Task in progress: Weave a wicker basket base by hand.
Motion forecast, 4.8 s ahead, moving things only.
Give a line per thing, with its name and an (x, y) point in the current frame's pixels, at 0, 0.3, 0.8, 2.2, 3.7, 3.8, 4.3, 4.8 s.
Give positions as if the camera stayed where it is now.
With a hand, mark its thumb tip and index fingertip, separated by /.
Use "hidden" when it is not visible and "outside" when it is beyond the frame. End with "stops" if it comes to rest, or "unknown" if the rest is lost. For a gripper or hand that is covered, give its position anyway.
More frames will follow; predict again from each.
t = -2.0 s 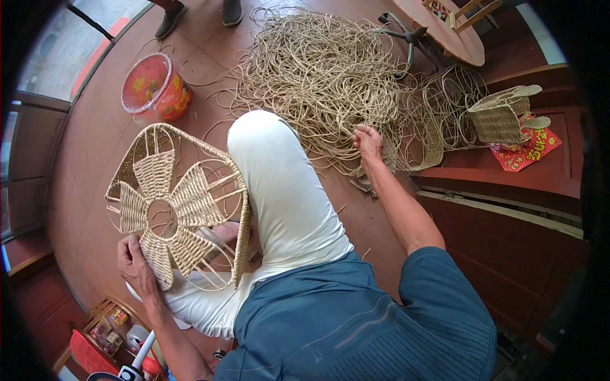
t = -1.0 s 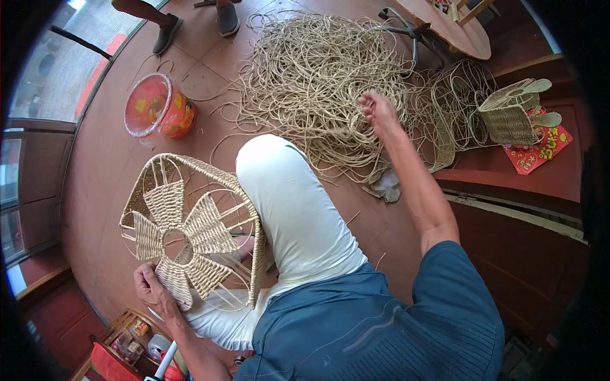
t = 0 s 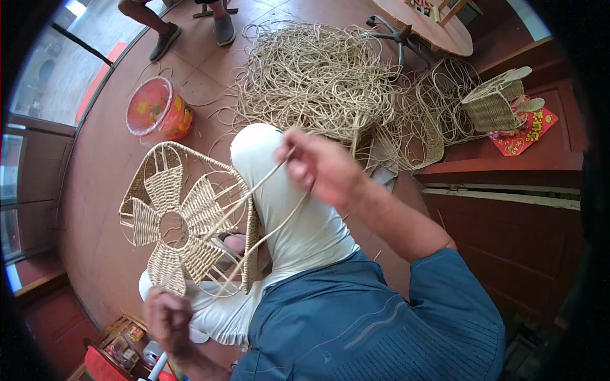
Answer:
long straw cord: (246, 200) (249, 210) (269, 268) (191, 284) (227, 340) (227, 340) (219, 342) (257, 293)
left hand: (154, 298)/(170, 305) (96, 347)/(100, 342) (158, 359)/(156, 362) (148, 348)/(152, 346) (240, 285)/(247, 279) (242, 284)/(249, 277) (242, 286)/(248, 276) (243, 291)/(245, 279)
right hand: (294, 130)/(283, 144) (365, 104)/(366, 106) (353, 98)/(344, 104) (220, 174)/(221, 193) (247, 261)/(236, 255) (248, 269)/(233, 261) (244, 274)/(237, 272) (275, 301)/(269, 299)

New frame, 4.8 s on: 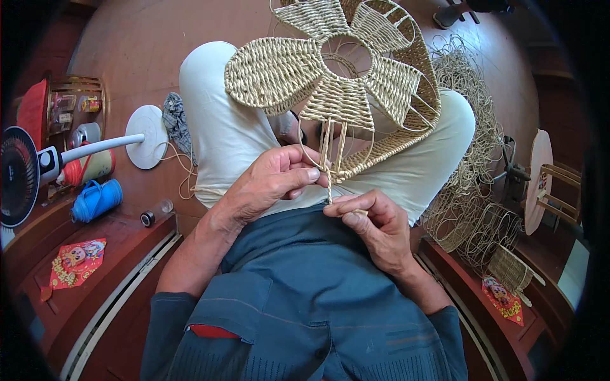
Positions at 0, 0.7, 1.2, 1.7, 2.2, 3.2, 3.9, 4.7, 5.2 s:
long straw cord: (330, 189) (322, 206) (304, 203) (315, 192) (317, 160) (320, 163) (321, 155) (344, 192) (314, 216)
left hand: (318, 173)/(323, 164) (323, 182)/(327, 166) (311, 165)/(317, 157) (320, 157)/(327, 131) (312, 155)/(319, 137) (318, 156)/(321, 158) (323, 150)/(332, 133) (319, 169)/(328, 178) (328, 189)/(332, 173)
right hand: (344, 215)/(337, 207) (329, 243)/(327, 234) (338, 168)/(340, 154) (336, 166)/(342, 153) (338, 164)/(343, 157) (349, 169)/(346, 159) (335, 159)/(344, 156) (351, 207)/(355, 201) (327, 217)/(325, 208)

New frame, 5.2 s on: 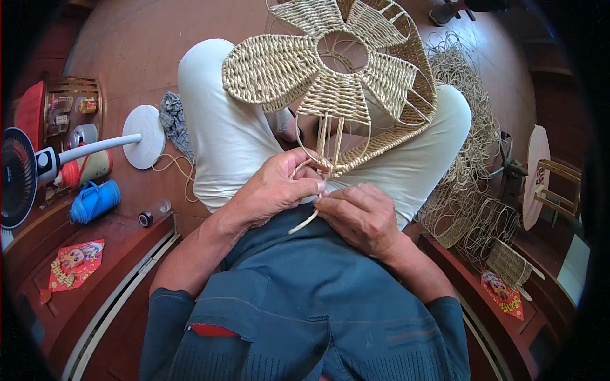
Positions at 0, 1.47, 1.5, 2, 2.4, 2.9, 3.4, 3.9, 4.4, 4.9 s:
long straw cord: (313, 211) (322, 154) (322, 154) (321, 158) (316, 158) (310, 156) (176, 191) (325, 154) (323, 161) (326, 162)
left hand: (326, 184)/(329, 169) (329, 152)/(331, 146) (328, 152)/(330, 146) (327, 154)/(330, 146) (316, 149)/(320, 142) (313, 150)/(315, 144) (344, 149)/(342, 146) (331, 151)/(338, 144) (336, 161)/(339, 155) (337, 158)/(338, 150)
right hand: (325, 213)/(323, 203) (338, 207)/(349, 163) (337, 207)/(349, 163) (344, 204)/(350, 167) (332, 212)/(345, 162) (324, 221)/(335, 164) (343, 209)/(361, 156) (335, 213)/(347, 159) (340, 204)/(344, 169) (338, 200)/(346, 167)

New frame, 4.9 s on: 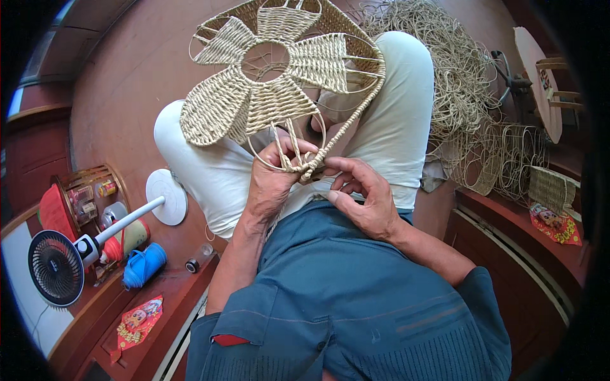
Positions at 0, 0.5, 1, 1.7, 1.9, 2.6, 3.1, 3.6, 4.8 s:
woven basket with flower-shaped base: (276, 78) (277, 79) (276, 77) (276, 79) (274, 79) (272, 80) (262, 83) (270, 79) (268, 80)
long straw cord: (305, 164) (310, 168) (317, 166) (324, 163) (333, 163) (333, 158) (302, 159) (306, 155) (295, 163)
left hand: (313, 156)/(313, 148) (311, 161)/(311, 147) (307, 164)/(308, 149) (309, 168)/(309, 133) (310, 170)/(311, 134) (308, 165)/(307, 138) (310, 172)/(305, 156) (294, 159)/(293, 153) (273, 151)/(275, 144)
right hand: (333, 194)/(327, 160) (330, 179)/(332, 162) (330, 167)/(333, 160) (336, 163)/(339, 160) (345, 169)/(349, 168) (347, 162)/(342, 155) (305, 163)/(308, 156) (321, 155)/(315, 144) (317, 154)/(305, 130)

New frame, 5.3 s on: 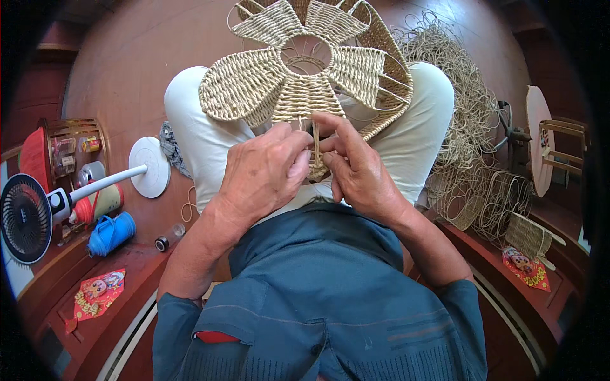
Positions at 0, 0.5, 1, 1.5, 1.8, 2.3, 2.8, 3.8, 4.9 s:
long straw cord: (315, 152) (318, 158) (309, 166) (302, 163) (302, 160) (303, 152) (304, 152) (300, 152) (291, 170)
left hand: (302, 155)/(307, 140) (301, 161)/(303, 148) (297, 169)/(286, 167) (292, 163)/(281, 163) (293, 156)/(289, 152) (296, 144)/(295, 136) (297, 143)/(294, 135) (288, 153)/(295, 144) (287, 180)/(283, 177)
right hand: (328, 154)/(316, 121) (329, 159)/(329, 135) (329, 170)/(326, 161) (311, 167)/(315, 161) (315, 165)/(317, 158) (313, 161)/(322, 161) (312, 157)/(319, 158) (311, 157)/(313, 153) (310, 169)/(308, 161)

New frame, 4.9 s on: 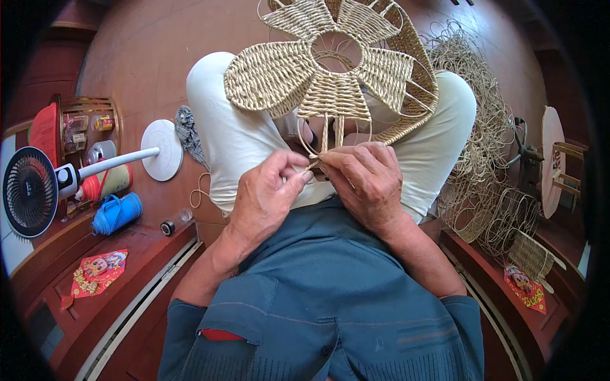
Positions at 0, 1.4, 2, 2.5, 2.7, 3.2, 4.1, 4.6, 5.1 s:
woven basket with flower-shaped base: (335, 70) (335, 68) (334, 68) (335, 70) (336, 69) (333, 70) (343, 59) (350, 64) (358, 76)
long straw cord: (311, 166) (256, 140) (259, 125) (205, 164) (200, 172) (210, 179) (181, 158) (195, 144) (188, 49)
left hand: (306, 175)/(301, 171) (300, 146)/(304, 135) (293, 167)/(306, 157) (83, 166)/(89, 157) (63, 192)/(70, 191) (86, 217)/(83, 215) (84, 180)/(82, 174) (28, 224)/(22, 219) (103, 139)/(91, 97)
right hand: (330, 166)/(329, 158) (323, 164)/(325, 157) (318, 169)/(322, 158) (320, 152)/(328, 153) (318, 152)/(330, 154) (320, 150)/(333, 153) (314, 146)/(323, 141) (321, 143)/(335, 148) (340, 134)/(350, 142)

